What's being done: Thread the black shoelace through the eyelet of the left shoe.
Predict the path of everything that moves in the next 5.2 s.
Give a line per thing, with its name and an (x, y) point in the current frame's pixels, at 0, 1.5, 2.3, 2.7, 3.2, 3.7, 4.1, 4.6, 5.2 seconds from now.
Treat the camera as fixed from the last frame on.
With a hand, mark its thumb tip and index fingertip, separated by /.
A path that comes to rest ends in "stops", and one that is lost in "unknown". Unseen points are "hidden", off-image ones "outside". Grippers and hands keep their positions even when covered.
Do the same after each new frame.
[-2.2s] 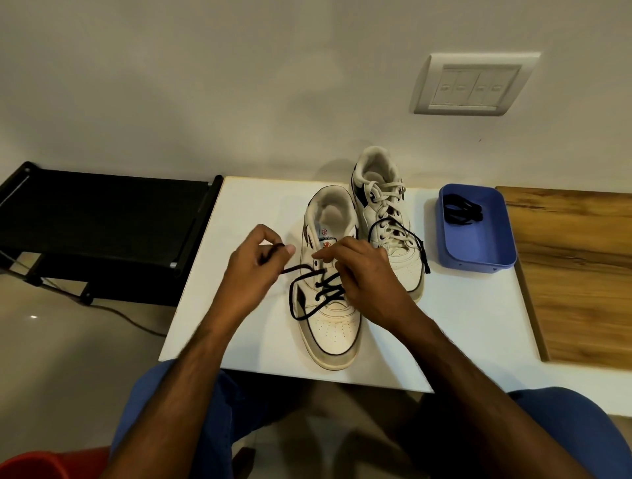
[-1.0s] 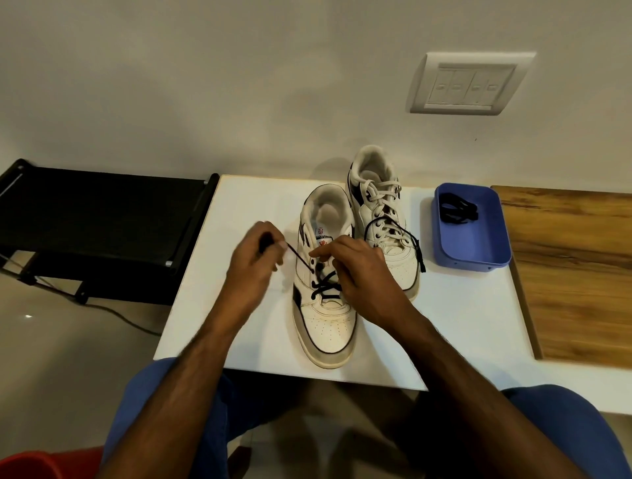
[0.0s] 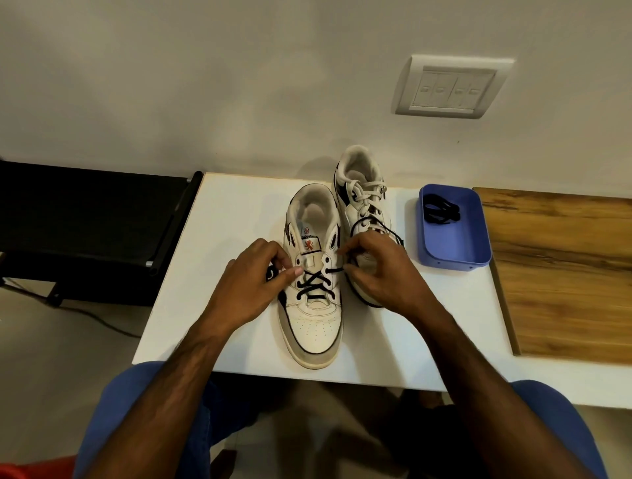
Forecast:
left hand: (302, 268)/(288, 271) (240, 223)/(243, 247) (287, 249)/(287, 254) (280, 257)/(278, 260) (250, 228)/(253, 215) (268, 226)/(274, 222) (226, 216)/(230, 206) (217, 213)/(220, 203) (308, 267)/(315, 248)
right hand: (343, 269)/(338, 258) (342, 238)/(341, 257) (304, 279)/(302, 239) (349, 245)/(337, 246) (325, 278)/(316, 279) (346, 252)/(351, 252) (319, 266)/(341, 258) (330, 261)/(339, 262) (325, 271)/(332, 271)

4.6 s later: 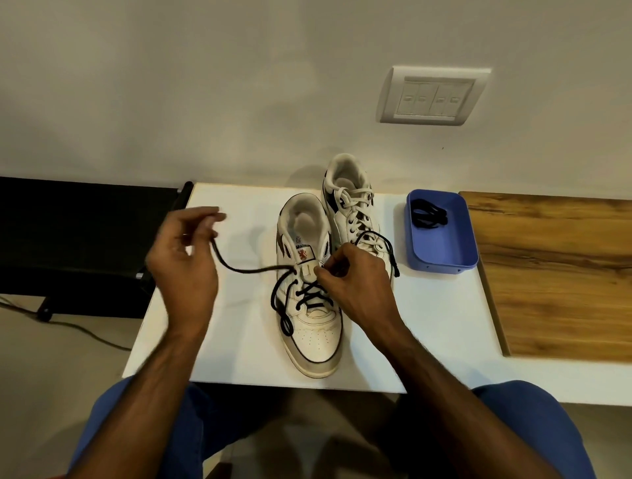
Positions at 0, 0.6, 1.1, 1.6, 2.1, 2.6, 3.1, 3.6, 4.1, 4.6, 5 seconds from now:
white sneaker with black lace: (308, 286) (299, 294) stops
left hand: (205, 223)/(207, 213) (297, 274)/(303, 255) (309, 275)/(300, 260) (308, 277)/(299, 265) (306, 274)/(298, 265) (304, 276)/(303, 263) (319, 286)/(314, 250) (280, 263)/(315, 243) (287, 265)/(315, 245) (268, 269)/(315, 245) (264, 263)/(311, 241)
right hand: (319, 268)/(328, 268) (315, 277)/(321, 277) (319, 277)/(323, 277) (319, 277)/(323, 277) (319, 278)/(323, 278) (324, 283)/(322, 278) (333, 272)/(336, 271) (317, 280)/(325, 274) (340, 255)/(345, 251) (359, 246)/(358, 245) (319, 281)/(323, 275)

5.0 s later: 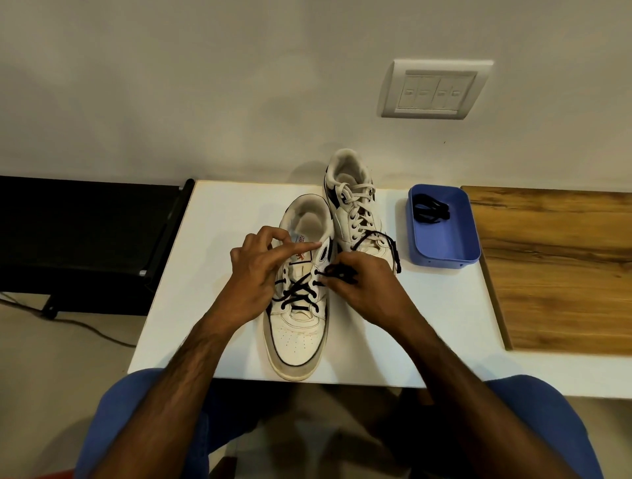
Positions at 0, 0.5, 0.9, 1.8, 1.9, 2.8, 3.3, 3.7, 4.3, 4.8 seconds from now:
black shoelace: (303, 287) (304, 288) (304, 289) (328, 282) (321, 278) (314, 286) (316, 284) (302, 289) (295, 291) (290, 291)
left hand: (266, 260)/(313, 237) (271, 257)/(313, 236) (275, 259)/(315, 239) (336, 281)/(328, 283) (325, 268)/(320, 273) (328, 287)/(330, 256) (320, 287)/(312, 286) (295, 257)/(282, 228) (279, 264)/(269, 238) (279, 264)/(270, 242)
right hand: (321, 276)/(326, 271) (344, 246)/(343, 249) (327, 268)/(332, 273) (350, 249)/(349, 221) (344, 245)/(334, 246) (332, 260)/(337, 282) (348, 236)/(348, 255) (319, 266)/(311, 254) (299, 269)/(300, 264) (289, 270)/(294, 265)

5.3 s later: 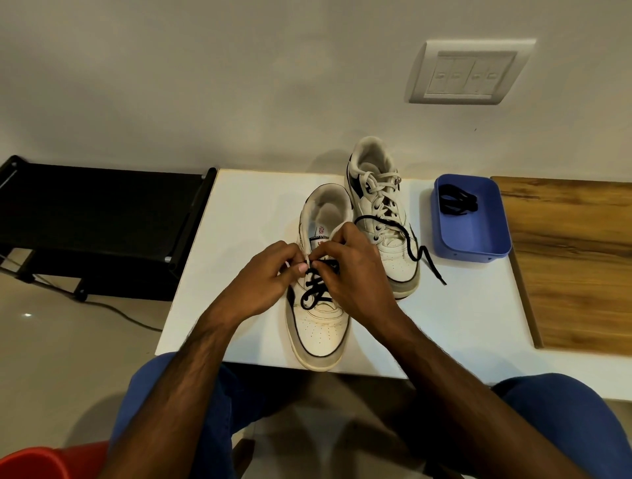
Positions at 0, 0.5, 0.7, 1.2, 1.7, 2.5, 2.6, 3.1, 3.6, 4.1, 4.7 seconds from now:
left hand: (304, 265)/(301, 272) (293, 242)/(285, 252) (306, 263)/(295, 273) (306, 258)/(295, 260) (281, 224)/(284, 239) (308, 255)/(294, 250) (311, 261)/(299, 251) (299, 260)/(295, 261) (292, 233)/(304, 246) (316, 244)/(316, 233) (247, 220)/(243, 211)
right hand: (312, 262)/(311, 254) (339, 250)/(327, 237) (340, 250)/(329, 235) (340, 251)/(330, 236) (339, 250)/(330, 237) (334, 263)/(338, 231) (336, 267)/(341, 232) (346, 256)/(345, 230) (368, 253)/(367, 247) (322, 269)/(333, 253) (358, 252)/(347, 251)

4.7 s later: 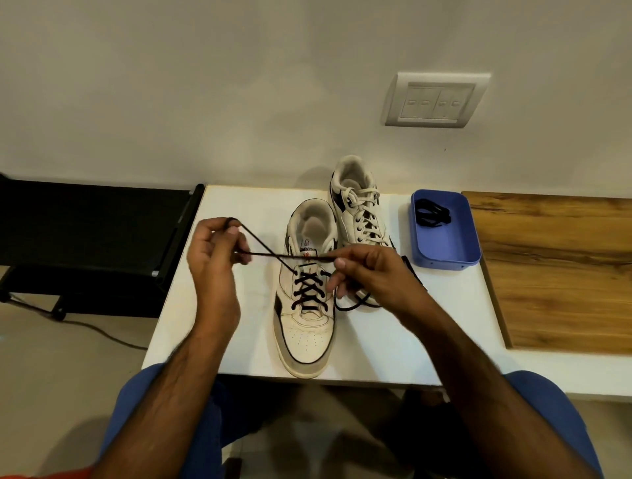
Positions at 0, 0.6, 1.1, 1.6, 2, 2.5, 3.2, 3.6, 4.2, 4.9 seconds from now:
black shoelace: (307, 281) (318, 291) (311, 287) (311, 295) (310, 300) (310, 301) (310, 300) (314, 299) stops
left hand: (236, 233)/(233, 225) (321, 268)/(326, 255) (305, 253)/(302, 249) (314, 260)/(314, 256) (319, 265)/(317, 261) (316, 265)/(316, 264) (314, 271)/(321, 248) (325, 276)/(329, 248) (297, 256)/(327, 245) (297, 253)/(326, 247)
right hand: (341, 261)/(331, 261) (331, 263)/(336, 254) (316, 240)/(336, 246) (336, 254)/(336, 258) (333, 257)/(334, 261) (329, 275)/(334, 264) (330, 274)/(331, 268) (351, 257)/(351, 257) (339, 265)/(342, 264) (360, 247)/(363, 248)

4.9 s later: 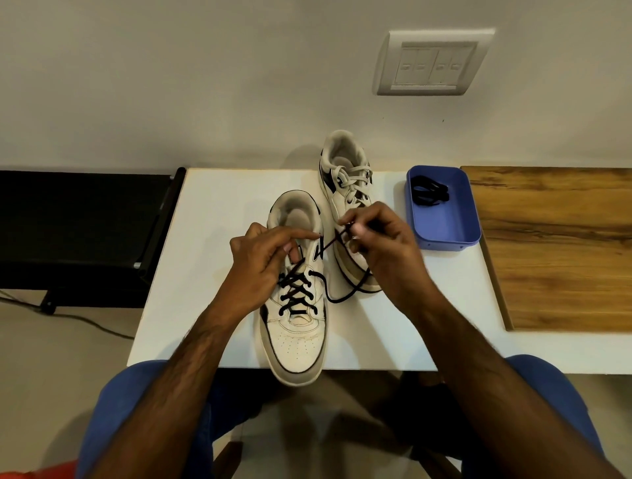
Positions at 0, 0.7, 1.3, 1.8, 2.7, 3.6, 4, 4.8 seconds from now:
black shoelace: (301, 285) (299, 286) (331, 281) (308, 285) (307, 271) (308, 284) (299, 290) (296, 289)
left hand: (285, 240)/(314, 232) (283, 243)/(315, 232) (321, 282)/(320, 276) (320, 252)/(310, 261) (284, 233)/(296, 242) (299, 279)/(294, 284) (302, 251)/(310, 229) (293, 238)/(293, 221)
right hand: (352, 231)/(354, 233) (336, 239)/(339, 251) (360, 228)/(363, 204) (340, 251)/(345, 266) (378, 204)/(379, 225) (363, 207)/(361, 225) (321, 255)/(315, 247) (302, 252)/(295, 238)

